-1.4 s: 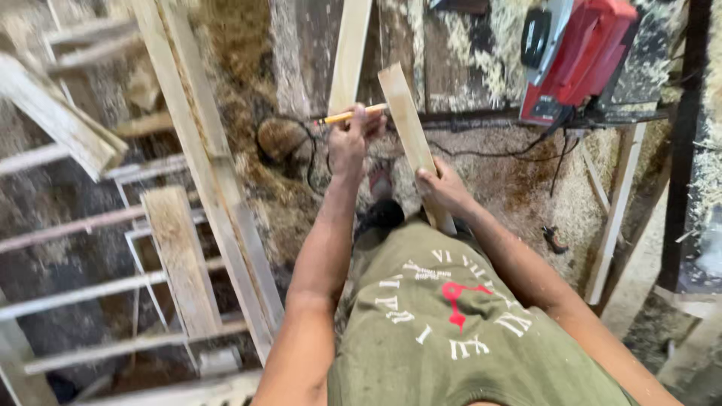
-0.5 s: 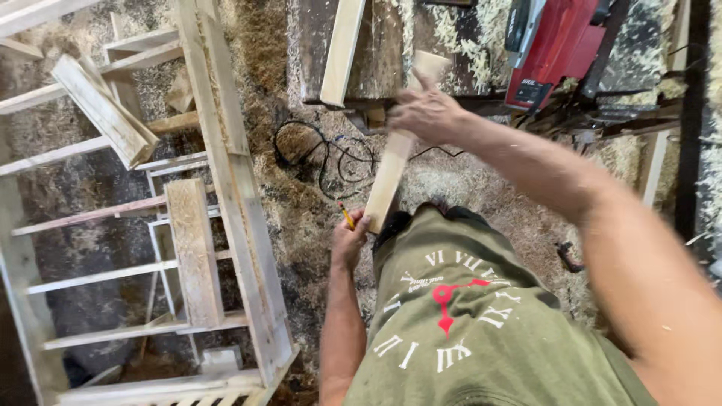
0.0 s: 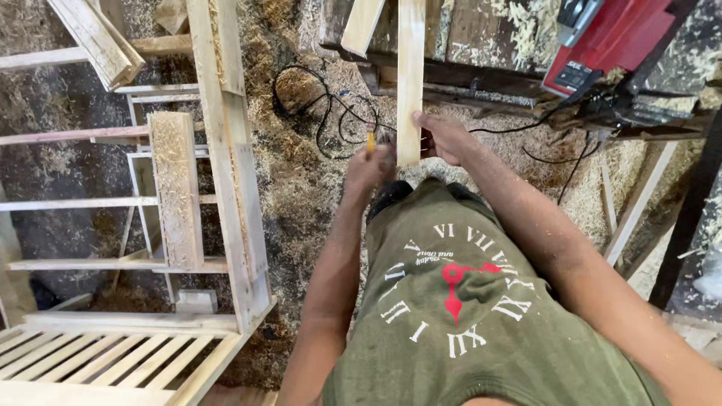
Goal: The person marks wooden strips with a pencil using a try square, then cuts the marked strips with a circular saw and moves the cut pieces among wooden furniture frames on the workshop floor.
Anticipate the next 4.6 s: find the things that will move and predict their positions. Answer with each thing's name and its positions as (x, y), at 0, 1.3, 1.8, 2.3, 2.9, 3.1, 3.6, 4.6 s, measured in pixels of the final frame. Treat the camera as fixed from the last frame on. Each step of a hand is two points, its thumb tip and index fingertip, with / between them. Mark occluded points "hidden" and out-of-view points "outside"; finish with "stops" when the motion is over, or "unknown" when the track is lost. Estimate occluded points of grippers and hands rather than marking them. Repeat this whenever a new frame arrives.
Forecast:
yellow pencil: (371, 142) (374, 161) (376, 142) (381, 127) (375, 108) (375, 99) (368, 166) (378, 101)
pale wooden strip: (411, 73) (415, 85) (417, 84) (417, 74) (415, 76) (415, 79) (414, 92) (417, 76)
left hand: (383, 147)/(382, 152) (391, 158)/(391, 158) (391, 138)/(392, 138) (390, 111)/(388, 111) (389, 97)/(383, 101) (387, 89)/(386, 91) (381, 164)/(381, 162) (390, 94)/(390, 100)
right hand: (415, 112)/(407, 124) (431, 105)/(415, 116) (432, 106)/(416, 117) (429, 105)/(413, 115) (427, 109)/(411, 122) (426, 108)/(411, 122) (430, 108)/(416, 123) (430, 104)/(417, 119)

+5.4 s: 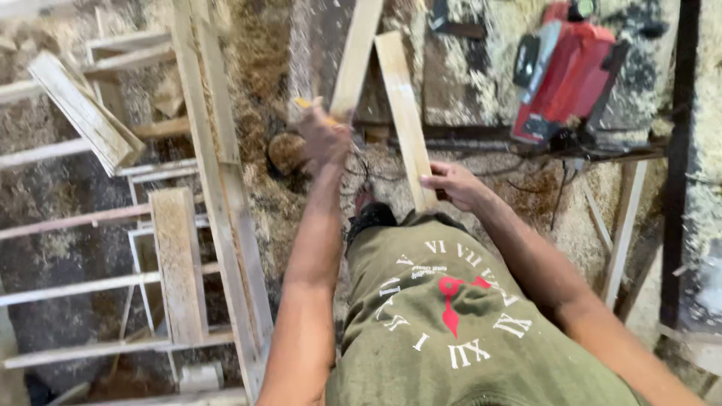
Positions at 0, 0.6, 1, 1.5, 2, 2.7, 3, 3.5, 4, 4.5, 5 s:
yellow pencil: (310, 107) (342, 138) (362, 138) (349, 125) (337, 138) (270, 124) (300, 114) stops
pale wooden strip: (405, 121) (384, 62) (378, 55) (372, 50) (360, 62) (369, 102) (387, 110) (391, 116) (392, 110) (380, 107) (390, 110)
pale wooden strip: (357, 54) (357, 54) (377, 45) (373, 41) (369, 51) (356, 76) (375, 83) (381, 89) (383, 85) (379, 85) (389, 91)
left hand: (355, 100)/(321, 94) (366, 137)/(352, 127) (393, 157)/(364, 123) (373, 135)/(349, 113) (363, 138)/(340, 129) (290, 123)/(275, 106) (324, 111)/(306, 89) (324, 115)/(309, 100) (328, 113)/(303, 93) (324, 113)/(296, 94) (328, 112)/(305, 100)
right hand: (421, 178)/(413, 168) (388, 115)/(381, 111) (384, 114)/(381, 108) (379, 116)/(375, 113) (370, 59)/(345, 51) (391, 126)/(392, 111) (412, 127)/(409, 111) (407, 131)/(400, 93) (405, 130)/(405, 95) (380, 127)/(390, 84) (385, 134)/(396, 94)

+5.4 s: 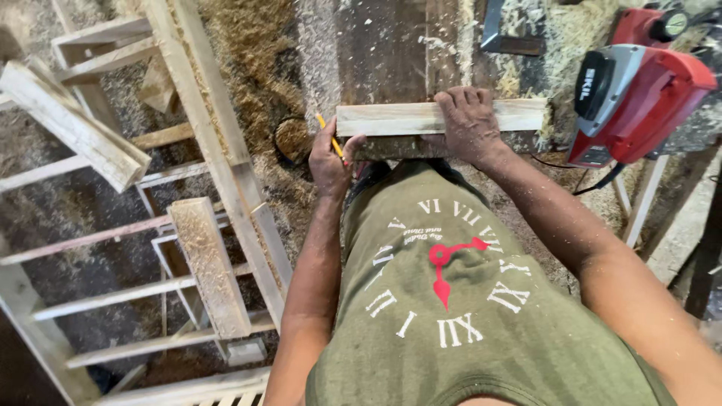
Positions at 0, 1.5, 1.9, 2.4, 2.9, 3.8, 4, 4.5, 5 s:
yellow pencil: (333, 140) (281, 210) (371, 173) (408, 177) (408, 191) (364, 203) (371, 189) (409, 183) (413, 169)
pale wooden strip: (434, 126) (428, 124) (428, 124) (432, 131) (434, 139) (441, 149) stops
pale wooden strip: (434, 112) (428, 109) (428, 109) (432, 115) (433, 121) (439, 131) stops
metal try square: (494, 32) hidden (389, 123) (418, 129) (422, 142) (423, 150) (421, 153) (422, 146) (425, 141)
left hand: (365, 134)/(336, 112) (286, 188)/(261, 179) (385, 161)/(380, 154) (427, 165)/(411, 158) (425, 175)/(410, 172) (369, 195)/(357, 185) (378, 184)/(365, 174) (413, 165)/(409, 156) (417, 153)/(413, 140)

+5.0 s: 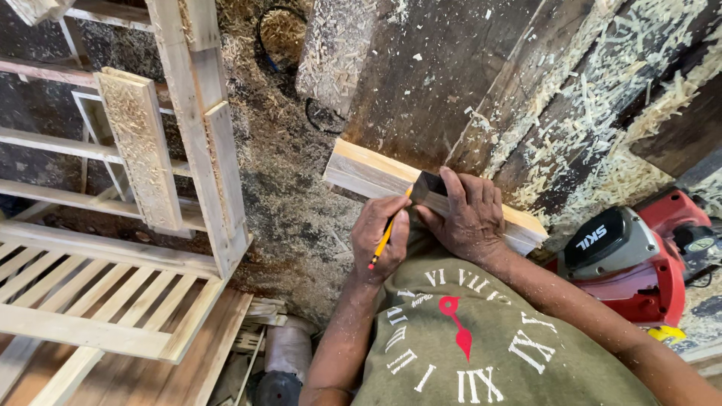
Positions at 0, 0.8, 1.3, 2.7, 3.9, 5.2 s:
yellow pencil: (389, 229) (378, 239) (374, 225) (293, 85) (337, 185) (373, 204)
pale wooden strip: (431, 206) (435, 187) (437, 170) (445, 151) (442, 160) (447, 140)
pale wooden strip: (438, 191) (440, 174) (444, 157) (453, 135) (449, 147) (453, 125)
metal try square: (415, 203) (417, 191) (416, 179) (319, 41) (358, 133) (417, 166)
left hand: (402, 210)/(404, 197) (396, 212)/(397, 205) (388, 208)/(387, 205) (352, 75)/(309, 71) (354, 165)/(343, 163) (375, 185)/(375, 168)
right hand: (419, 209)/(444, 170) (428, 189)/(455, 149) (432, 173)/(455, 131) (441, 144)/(445, 137) (448, 137)/(475, 117) (435, 129)/(462, 81)

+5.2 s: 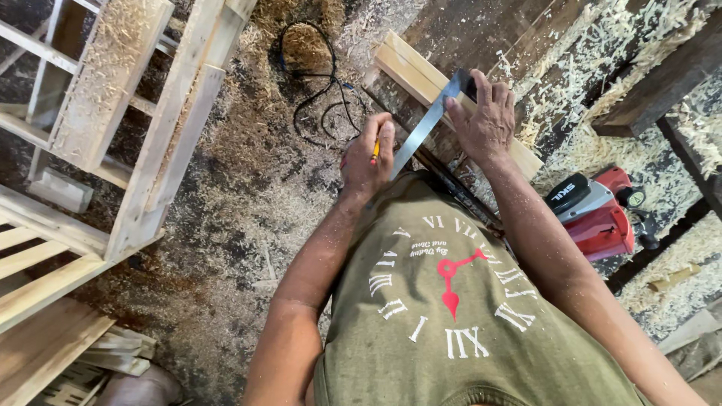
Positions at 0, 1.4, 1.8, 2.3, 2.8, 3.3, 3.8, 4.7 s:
yellow pencil: (376, 151) (408, 125) (415, 117) (407, 120) (412, 116) (365, 154) (435, 59) (273, 130)
pale wooden strip: (451, 115) (452, 114) (450, 115) (451, 117) (451, 118) (445, 119) (436, 110) (272, 15)
pale wooden strip: (460, 101) (462, 102) (460, 103) (461, 105) (461, 107) (454, 106) (445, 101) (425, 92)
metal try square: (426, 124) (439, 110) (437, 112) (432, 114) (433, 116) (415, 124) (481, 31) outside
left hand: (390, 124)/(388, 118) (431, 108)/(433, 100) (434, 104)/(432, 101) (428, 106)/(430, 98) (430, 103)/(433, 96) (387, 147)/(386, 137) (438, 55)/(450, 31) (304, 102)/(293, 99)
right hand: (447, 99)/(476, 68) (447, 108)/(474, 77) (447, 107)/(473, 78) (445, 108)/(472, 78) (444, 107)/(471, 78) (435, 104)/(462, 72) (438, 123)/(481, 88) (397, 62)/outside

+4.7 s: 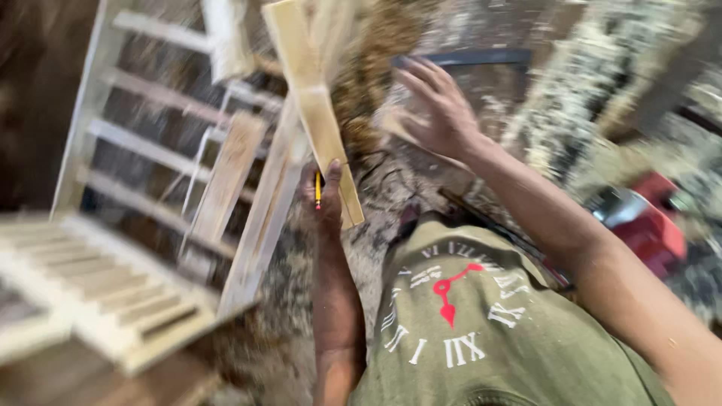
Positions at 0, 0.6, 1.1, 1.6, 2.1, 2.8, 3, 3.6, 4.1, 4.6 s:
yellow pencil: (318, 188) (254, 262) (200, 263) (283, 213) (338, 186) (402, 143) (422, 134) (387, 122) (373, 166) (362, 124)
pale wooden strip: (312, 113) (212, 223) (132, 235) (254, 164) (331, 130) (421, 131) (437, 128) (449, 121) (451, 125) (441, 131)
pale wooden strip: (434, 141) (467, 145) (503, 138) (528, 156) (517, 87) (504, 209) (500, 224) (487, 230) (489, 225) (486, 246)
left hand: (338, 164)/(333, 165) (253, 228)/(242, 225) (200, 226)/(181, 228) (298, 186)/(288, 185) (355, 170)/(347, 166) (410, 146)/(408, 133) (427, 140)/(427, 127) (410, 121)/(403, 106) (388, 168)/(389, 160) (372, 128)/(383, 126)
right hand: (407, 123)/(401, 79) (473, 171)/(480, 135) (507, 155)/(504, 123) (540, 155)/(521, 125) (627, 30)/(519, 71) (517, 243)/(510, 214) (504, 258)/(512, 226) (492, 285)/(504, 249) (485, 272)/(505, 234) (492, 287)/(497, 252)

